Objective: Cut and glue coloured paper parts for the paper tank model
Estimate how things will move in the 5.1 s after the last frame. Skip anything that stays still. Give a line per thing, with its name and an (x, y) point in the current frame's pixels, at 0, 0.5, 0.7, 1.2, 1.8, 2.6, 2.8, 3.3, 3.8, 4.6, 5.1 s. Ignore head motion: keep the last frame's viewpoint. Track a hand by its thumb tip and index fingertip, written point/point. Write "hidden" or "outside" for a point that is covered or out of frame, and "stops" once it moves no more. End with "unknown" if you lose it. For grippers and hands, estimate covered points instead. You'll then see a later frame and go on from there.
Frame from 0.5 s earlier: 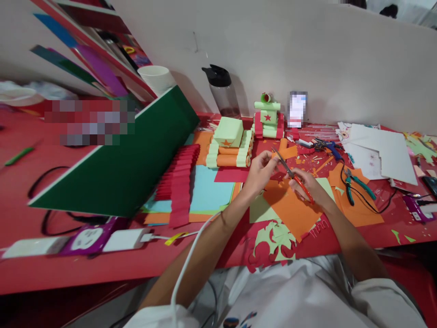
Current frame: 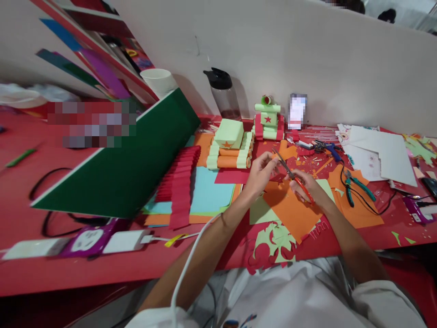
red-handled scissors: (291, 175) (291, 174) (291, 174) (291, 174) (291, 174) (292, 173) (294, 173) (305, 164) (312, 161) (305, 164) (307, 163)
small orange paper piece: (275, 158) (276, 158) (276, 157) (277, 157) (278, 158) (279, 157) (279, 157) (288, 168) (292, 174) stops
left hand: (281, 158)/(276, 165) (285, 160)/(275, 170) (285, 160)/(275, 171) (285, 160)/(277, 171) (284, 159)/(276, 172) (283, 157)/(279, 167) (283, 158)/(279, 168) (292, 169)/(286, 173) (294, 179)/(286, 183) (294, 175)/(287, 176) (296, 174)/(287, 176)
right hand: (286, 183)/(286, 181) (287, 181)/(286, 181) (287, 182)/(285, 181) (284, 182)/(285, 181) (286, 183)/(286, 181) (287, 181)/(289, 181) (286, 180)/(291, 183) (293, 172)/(298, 169) (298, 169)/(305, 163) (293, 177)/(298, 167) (294, 175)/(299, 166)

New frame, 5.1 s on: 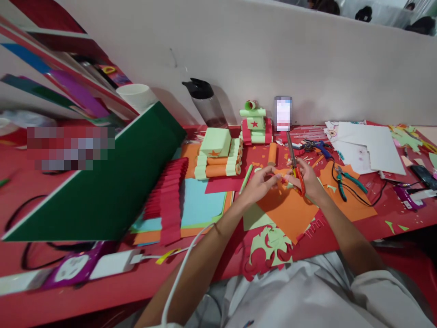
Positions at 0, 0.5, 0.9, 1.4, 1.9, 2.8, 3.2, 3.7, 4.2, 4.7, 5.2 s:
red-handled scissors: (295, 163) (284, 173) (283, 175) (283, 175) (283, 176) (283, 176) (283, 176) (283, 176) stops
small orange paper piece: (282, 176) (263, 160) (263, 161) stops
left hand: (284, 175)/(277, 178) (268, 158)/(262, 166) (270, 161)/(263, 168) (271, 163)/(266, 169) (272, 164)/(266, 170) (272, 164)/(265, 171) (271, 163)/(265, 170) (271, 164)/(264, 170) (274, 164)/(267, 170) (272, 162)/(266, 173) (271, 163)/(267, 172)
right hand: (283, 177)/(288, 167) (281, 188)/(283, 179) (279, 189)/(281, 182) (279, 187)/(282, 184) (278, 187)/(282, 184) (279, 184)/(281, 184) (280, 181)/(282, 184) (279, 183)/(280, 184) (279, 182)/(281, 183) (279, 181)/(280, 183) (275, 181)/(278, 183)

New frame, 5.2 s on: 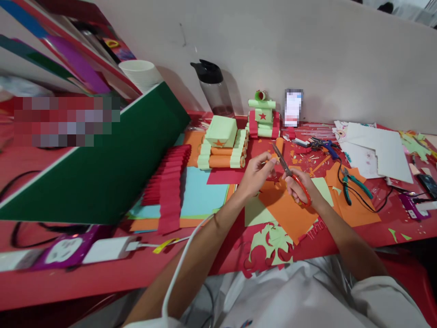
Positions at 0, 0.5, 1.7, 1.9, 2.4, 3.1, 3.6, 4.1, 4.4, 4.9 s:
red-handled scissors: (287, 171) (302, 163) (291, 171) (289, 174) stops
small orange paper piece: (274, 158) (287, 173) (272, 156) stops
left hand: (279, 159)/(274, 168) (287, 177)/(282, 183) (276, 158)/(268, 163) (276, 157)/(268, 162) (278, 158)/(269, 164) (279, 159)/(270, 165) stops
right hand: (282, 178)/(284, 181) (287, 176)/(295, 166) (284, 183)/(286, 177) (283, 183)/(285, 180) stops

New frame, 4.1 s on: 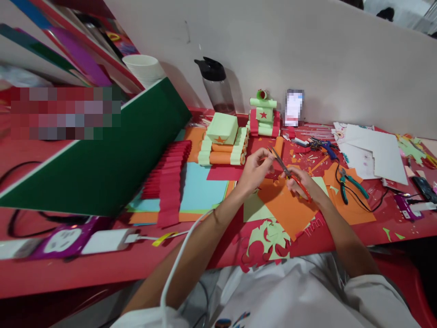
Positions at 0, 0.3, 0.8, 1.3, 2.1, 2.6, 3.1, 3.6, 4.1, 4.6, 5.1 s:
red-handled scissors: (287, 173) (288, 173) (287, 172) (287, 172) (287, 172) (287, 172) (287, 172) (287, 172) (287, 171) (301, 162) (303, 161)
small orange paper piece: (272, 155) (272, 155) (272, 155) (271, 155) (271, 153) (272, 155) (272, 154) (273, 155) (273, 156) (281, 164) (288, 171)
left hand: (276, 157)/(272, 161) (276, 157)/(272, 161) (278, 156)/(272, 161) (277, 156)/(272, 161) (276, 154)/(271, 161) (279, 156)/(272, 163) (279, 157)/(271, 163) (279, 159)/(272, 163) (279, 159)/(273, 164) (283, 166)/(279, 169) (288, 171)/(283, 174)
right hand: (285, 180)/(282, 179) (285, 177)/(283, 179) (284, 177)/(283, 179) (284, 177)/(283, 179) (284, 177)/(284, 179) (285, 177)/(282, 178) (284, 178)/(282, 178) (285, 177)/(282, 179) (282, 178)/(283, 179) (287, 172)/(293, 167) (289, 172)/(296, 164)

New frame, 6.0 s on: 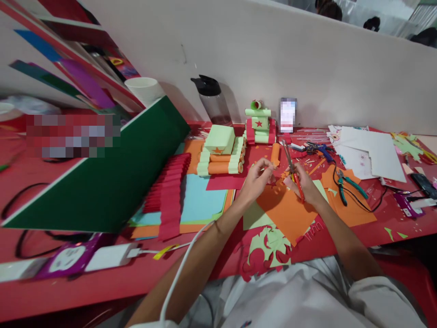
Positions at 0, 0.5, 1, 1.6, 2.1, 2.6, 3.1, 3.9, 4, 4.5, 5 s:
red-handled scissors: (292, 169) (283, 178) stops
left hand: (276, 166)/(271, 171) (270, 159)/(265, 166) (274, 162)/(268, 168) stops
right hand: (281, 181)/(287, 174) (277, 187)/(282, 185) stops

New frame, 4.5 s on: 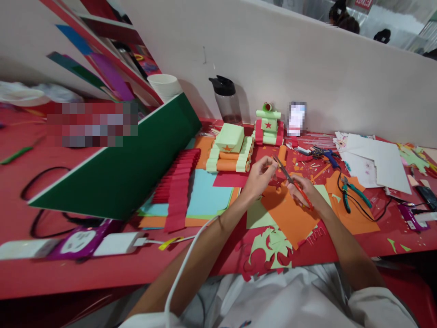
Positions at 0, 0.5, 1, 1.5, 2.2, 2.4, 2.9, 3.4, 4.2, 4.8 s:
red-handled scissors: (290, 179) (290, 179) (289, 179) (289, 179) (289, 179) (291, 178) (305, 170) (304, 169) (288, 178) (288, 179)
small orange paper piece: (276, 162) (277, 163) (278, 163) (278, 163) (277, 163) (278, 164) (290, 178) (290, 178) (274, 163) (275, 163)
left hand: (280, 163)/(275, 170) (281, 164)/(276, 170) (282, 165)/(277, 170) (281, 165)/(277, 170) (280, 165)/(276, 169) (281, 165)/(276, 169) (294, 181)/(288, 184) (294, 178)/(287, 181) (277, 160)/(271, 167) (277, 161)/(272, 167)
right hand: (285, 186)/(288, 188) (285, 185)/(288, 188) (285, 185)/(288, 188) (285, 184)/(287, 188) (283, 185)/(287, 188) (285, 183)/(288, 185) (290, 179)/(298, 172) (290, 179)/(297, 171) (281, 187)/(285, 186) (282, 186)/(284, 186)

